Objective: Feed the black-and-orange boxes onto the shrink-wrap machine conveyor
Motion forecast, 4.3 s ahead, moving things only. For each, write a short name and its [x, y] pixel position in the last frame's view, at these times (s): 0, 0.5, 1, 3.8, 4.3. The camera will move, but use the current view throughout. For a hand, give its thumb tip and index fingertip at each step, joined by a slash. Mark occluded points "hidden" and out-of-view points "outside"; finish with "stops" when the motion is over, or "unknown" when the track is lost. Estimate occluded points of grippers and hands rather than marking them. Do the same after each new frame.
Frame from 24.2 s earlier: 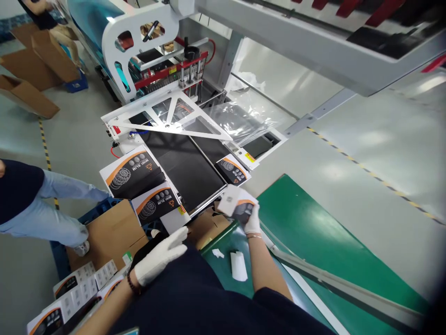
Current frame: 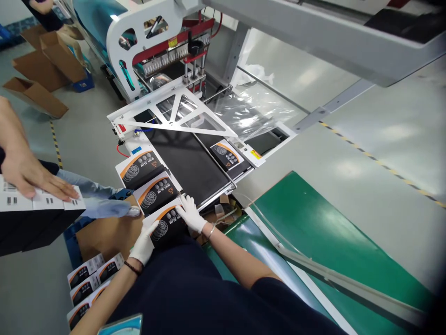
black-and-orange box: [167, 223] [239, 197] [253, 181] hidden hidden
right hand: [175, 206]/[179, 198] [260, 173]/[245, 170] [275, 188]/[263, 185] unknown

